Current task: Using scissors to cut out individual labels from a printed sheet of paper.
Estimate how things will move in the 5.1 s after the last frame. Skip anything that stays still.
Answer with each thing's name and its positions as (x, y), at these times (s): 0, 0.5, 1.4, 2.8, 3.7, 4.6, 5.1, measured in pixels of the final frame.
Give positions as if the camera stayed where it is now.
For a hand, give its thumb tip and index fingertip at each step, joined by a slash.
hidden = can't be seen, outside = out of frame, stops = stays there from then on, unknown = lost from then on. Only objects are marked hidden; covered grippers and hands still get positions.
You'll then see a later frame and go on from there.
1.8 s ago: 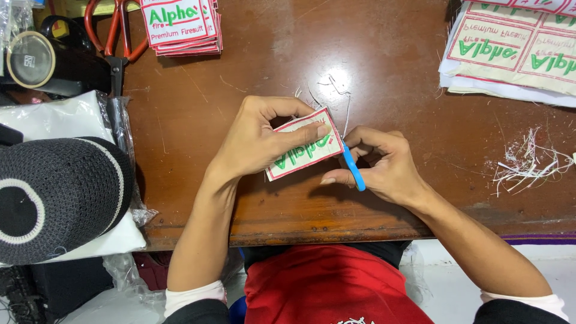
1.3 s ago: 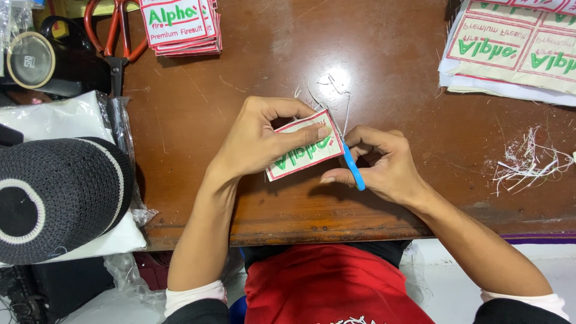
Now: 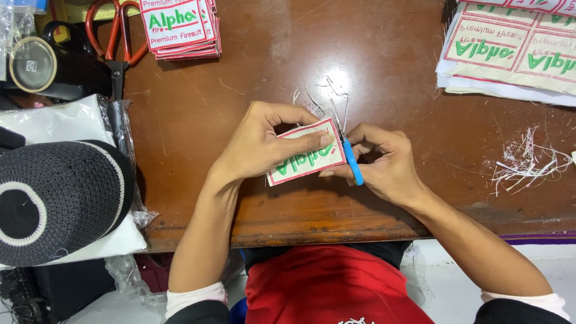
small bunch of cream Alpha labels: (306, 151) (296, 138) (284, 127) (281, 131) stops
blue-handled scissors: (347, 147) (364, 128) (343, 149) (339, 155) stops
left hand: (330, 144)/(332, 136) (317, 126)/(318, 120) (305, 114)/(304, 109) (312, 128)/(305, 107) stops
right hand: (324, 171)/(341, 154) (338, 152)/(350, 134) (333, 183)/(337, 160) (327, 192)/(340, 166) (325, 191)/(339, 167) stops

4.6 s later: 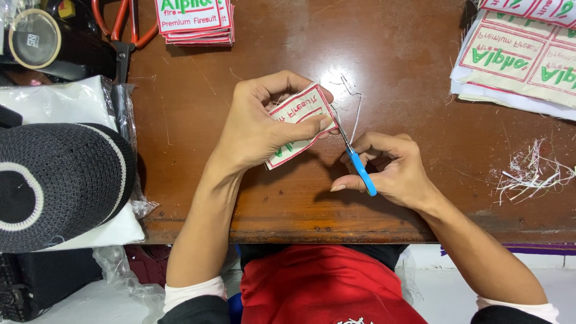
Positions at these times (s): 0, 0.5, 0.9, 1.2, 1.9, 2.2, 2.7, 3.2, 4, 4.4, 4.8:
small bunch of cream Alpha labels: (299, 126) (298, 126) (298, 126) (301, 127) (303, 129) (304, 129) (305, 130) (306, 131) stops
left hand: (329, 125)/(323, 103) (329, 125)/(323, 103) (331, 127)/(323, 103) (333, 128)/(326, 104) (337, 130)/(330, 105) (336, 128)/(331, 105) (337, 131)/(332, 106) (339, 133)/(335, 106) (342, 136)/(339, 107) stops

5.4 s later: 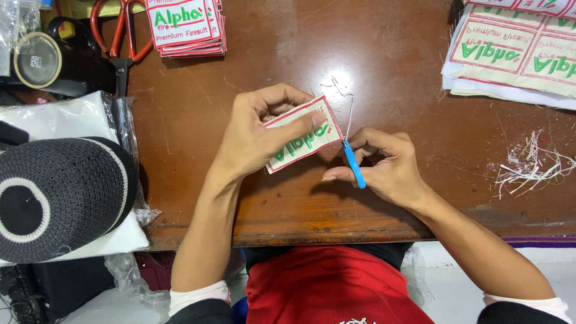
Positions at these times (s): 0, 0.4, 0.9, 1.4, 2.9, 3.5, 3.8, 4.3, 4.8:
blue-handled scissors: (347, 148) (348, 148) (347, 147) (348, 148) (349, 148) (382, 114) (420, 96) (378, 125) (349, 144)
left hand: (324, 119)/(317, 116) (323, 114)/(323, 111) (325, 116)/(322, 116) (326, 119)/(323, 119) (331, 125)/(329, 116) (329, 124)/(330, 113) (322, 130)/(329, 112) (328, 129)/(326, 105) (319, 114)/(314, 94)
right hand: (326, 181)/(352, 163) (327, 183)/(350, 163) (327, 180)/(341, 159) (328, 182)/(341, 161) (326, 172)/(342, 156) (350, 129)/(367, 120) (377, 108)/(395, 104) (347, 148)/(364, 129) (334, 176)/(345, 155)

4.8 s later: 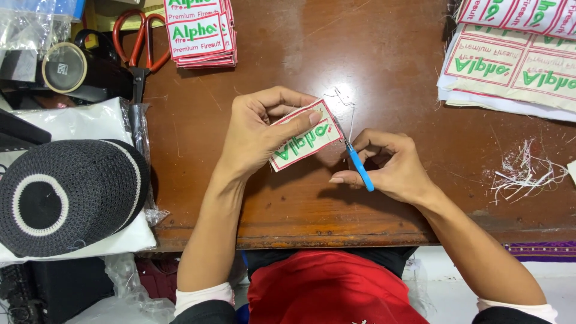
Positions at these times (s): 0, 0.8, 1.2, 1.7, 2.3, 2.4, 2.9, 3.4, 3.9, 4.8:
small bunch of cream Alpha labels: (302, 135) (304, 134) (304, 133) (304, 134) (302, 130) (300, 129) (292, 126) stops
left hand: (322, 118)/(317, 100) (324, 119)/(321, 102) (323, 117)/(320, 100) (322, 119)/(319, 102) (319, 113)/(315, 98) (315, 110)/(311, 96) (316, 117)/(309, 93) (317, 125)/(308, 100) stops

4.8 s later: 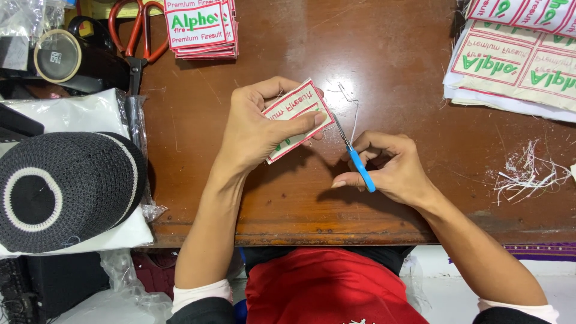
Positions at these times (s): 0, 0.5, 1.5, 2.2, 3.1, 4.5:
small bunch of cream Alpha labels: (294, 121) (297, 123) (293, 119) (307, 132) (330, 103) (305, 83)
blue-handled scissors: (351, 150) (350, 148) (354, 146) (405, 111) (389, 120) (355, 144)
left hand: (324, 120)/(317, 95) (321, 120)/(316, 96) (322, 118)/(315, 92) (330, 133)/(332, 112) (351, 129)/(343, 118) (334, 116)/(320, 98)
right hand: (337, 182)/(345, 161) (337, 175)/(347, 159) (338, 178)/(348, 159) (367, 127)/(383, 120) (357, 142)/(377, 127) (338, 177)/(349, 155)

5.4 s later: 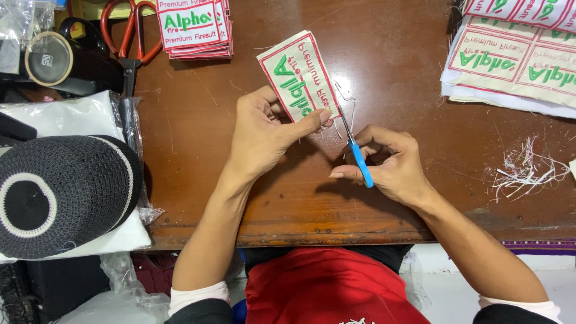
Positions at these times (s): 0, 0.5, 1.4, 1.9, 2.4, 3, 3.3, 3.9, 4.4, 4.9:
small bunch of cream Alpha labels: (299, 82) (303, 85) (302, 86) (303, 87) (303, 87) (305, 92) (305, 91) (302, 89) (302, 89) (296, 85)

